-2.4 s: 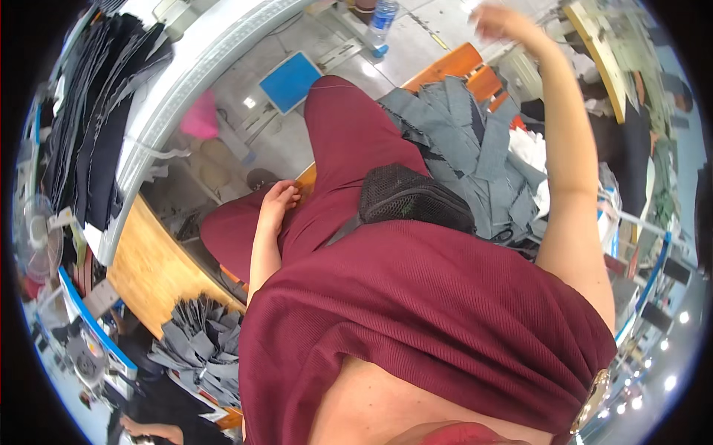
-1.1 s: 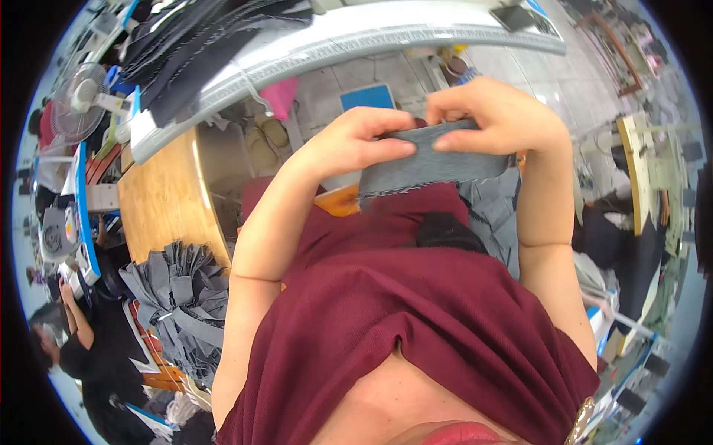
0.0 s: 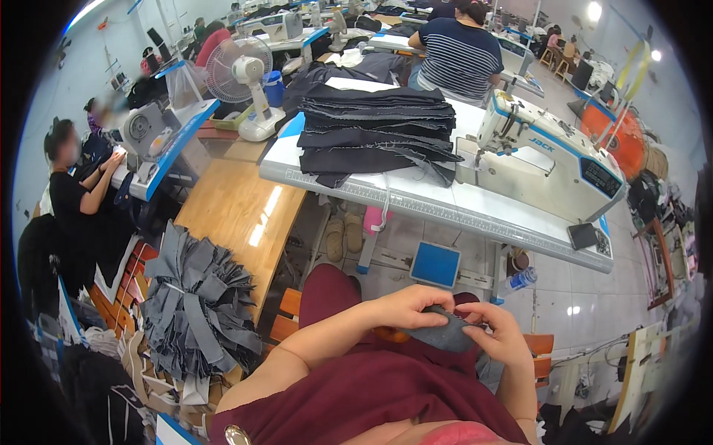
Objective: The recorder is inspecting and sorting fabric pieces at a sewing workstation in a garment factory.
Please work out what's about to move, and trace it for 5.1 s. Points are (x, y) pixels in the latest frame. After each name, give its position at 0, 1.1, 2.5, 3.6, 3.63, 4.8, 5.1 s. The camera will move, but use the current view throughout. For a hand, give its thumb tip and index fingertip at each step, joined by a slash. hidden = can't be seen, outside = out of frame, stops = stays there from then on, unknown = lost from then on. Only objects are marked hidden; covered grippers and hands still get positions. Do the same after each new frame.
gray and black denim piece: (446, 330) (450, 307) (408, 296) (470, 262) (471, 267) (459, 314) (456, 315)
left hand: (444, 326)/(445, 317) (444, 310)/(442, 289) (421, 296)/(423, 289) (465, 286)/(456, 281) (469, 294)/(458, 290) (464, 269)/(463, 268) (459, 272)/(459, 271)
right hand: (466, 332)/(460, 309) (460, 283)/(455, 272) (421, 341)/(413, 331) (489, 249)/(492, 236) (489, 248)/(491, 236) (480, 265)/(486, 254) (473, 270)/(475, 259)

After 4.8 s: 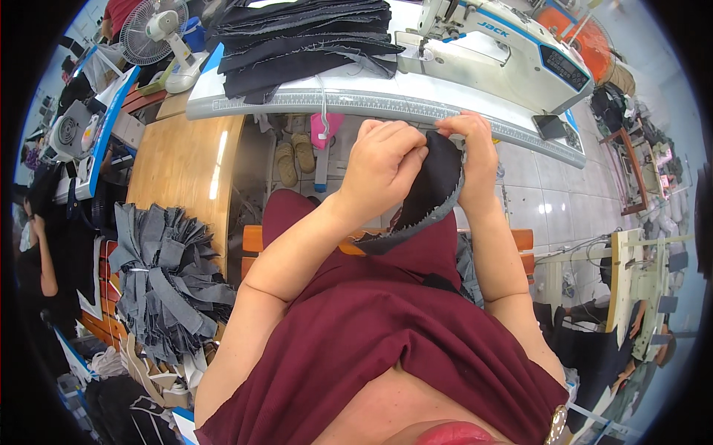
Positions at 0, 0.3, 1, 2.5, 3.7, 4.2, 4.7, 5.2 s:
gray and black denim piece: (426, 206) (423, 208) (417, 213) (416, 204) (448, 200) (430, 204) (427, 195) (457, 199)
left hand: (421, 153)/(419, 151) (416, 158)/(415, 156) (417, 177)/(410, 175) (418, 173)/(416, 163) (438, 187)/(441, 182) (446, 168)/(447, 162) (419, 158)/(427, 153) (436, 214)/(441, 164)
right hand: (439, 146)/(444, 132) (432, 154)/(432, 140) (436, 171)/(433, 160) (455, 185)/(442, 186) (452, 212)/(462, 202) (465, 172)/(460, 173) (456, 207)/(444, 169) (466, 178)/(479, 167)

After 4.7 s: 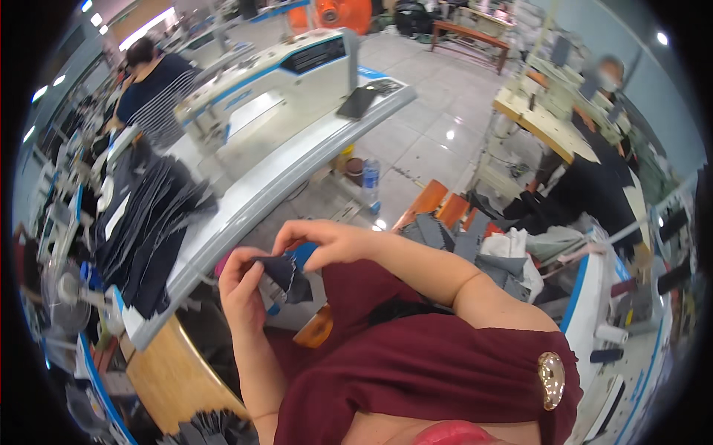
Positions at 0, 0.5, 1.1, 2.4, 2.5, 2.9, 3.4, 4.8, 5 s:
gray and black denim piece: (286, 280) (312, 258) (296, 249) (296, 268) (294, 260) (303, 236) (285, 258) hidden hidden
left hand: (258, 263)/(261, 253) (310, 282)/(284, 243) (300, 272)/(288, 267) (288, 250)/(287, 254) (287, 250)/(281, 251) (315, 263)/(293, 233) (261, 260)/(264, 258) (247, 231)/(248, 234) (253, 232)/(249, 235)
right hand: (311, 268)/(280, 251) (300, 240)/(296, 225) (303, 229)/(289, 210) (288, 233)/(273, 217) (287, 231)/(273, 218) (295, 219)/(283, 206) (292, 246)/(281, 239) (299, 277)/(285, 276) (288, 276)/(279, 274)

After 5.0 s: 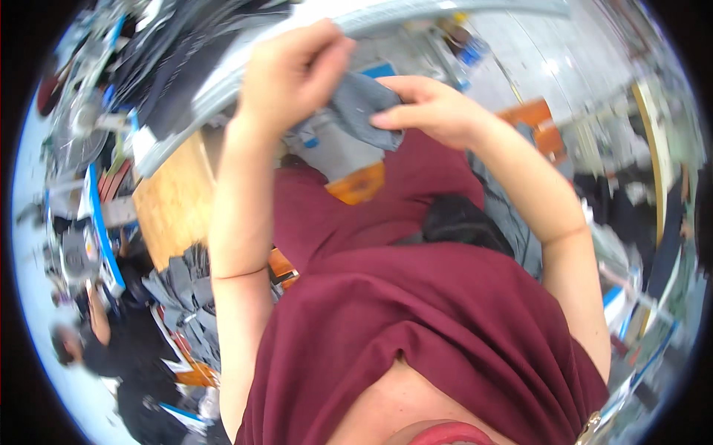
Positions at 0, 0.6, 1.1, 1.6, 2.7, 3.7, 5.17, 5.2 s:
gray and black denim piece: (354, 107) (291, 134) (298, 149) (310, 148) (355, 140) (373, 155) (335, 153) (336, 154)
left hand: (341, 46)/(333, 49) (277, 55)/(274, 57) (306, 58)/(293, 63) (308, 69)/(304, 70) (333, 82)/(318, 90) (348, 99)/(338, 105) (320, 105)/(321, 104) (323, 107)/(324, 106)
right hand: (373, 122)/(354, 114) (320, 176)/(309, 173) (320, 195)/(305, 182) (335, 203)/(324, 188) (355, 63)/(339, 49) (364, 85)/(361, 70) (377, 100)/(354, 112) (378, 104)/(352, 109)

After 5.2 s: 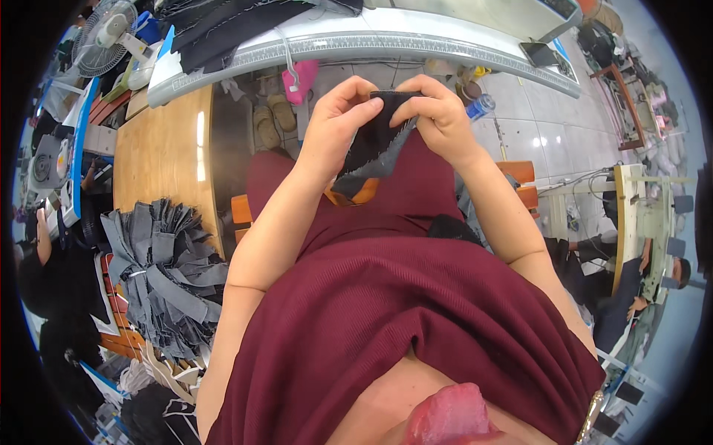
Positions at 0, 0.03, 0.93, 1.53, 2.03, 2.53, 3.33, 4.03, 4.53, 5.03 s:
gray and black denim piece: (372, 147) (373, 148) (366, 141) (401, 109) (290, 106) (395, 160) (349, 110) (333, 118) (334, 122) (395, 70)
left hand: (380, 102)/(380, 102) (381, 105)/(381, 104) (375, 83)/(372, 88) (381, 87)/(394, 74) (168, 78)/(171, 57) (360, 165)/(367, 132) (335, 71)/(345, 54) (326, 85)/(330, 73) (315, 97)/(315, 93) (380, 115)/(375, 101)
right hand: (420, 118)/(400, 120) (420, 121)/(402, 116) (392, 96)/(394, 108) (428, 118)/(375, 72) (393, 162)/(371, 160) (360, 152)/(357, 144) (374, 155)/(362, 148) (362, 196)/(357, 175) (391, 184)/(364, 159) (431, 29)/(428, 10)

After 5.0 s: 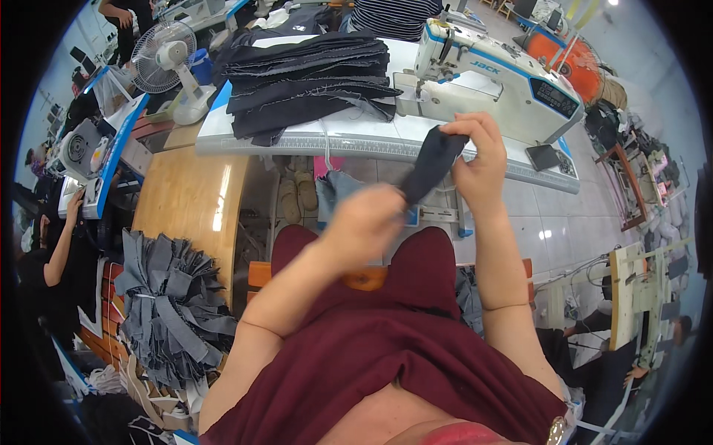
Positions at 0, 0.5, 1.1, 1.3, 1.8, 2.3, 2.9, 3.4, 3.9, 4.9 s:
gray and black denim piece: (414, 184) (409, 219) (404, 238) (406, 247) (413, 265) (410, 272) (413, 261) (398, 245) (388, 254) (426, 236)
left hand: (397, 220)/(395, 208) (404, 186)/(401, 183) (411, 199)/(405, 197) (414, 212)/(409, 209) (417, 232)/(412, 229) (410, 232)/(404, 232) (409, 225)/(405, 223) (404, 214)/(396, 211) (396, 221)/(392, 219) (363, 275)/(379, 259)
right hand: (448, 148)/(448, 133) (413, 176)/(423, 159) (427, 190)/(429, 176) (426, 199)/(428, 187) (426, 218)/(434, 210) (427, 230)/(429, 220) (431, 234)/(417, 225) (441, 221)/(435, 204) (421, 226)/(430, 230) (480, 189)/(470, 184)

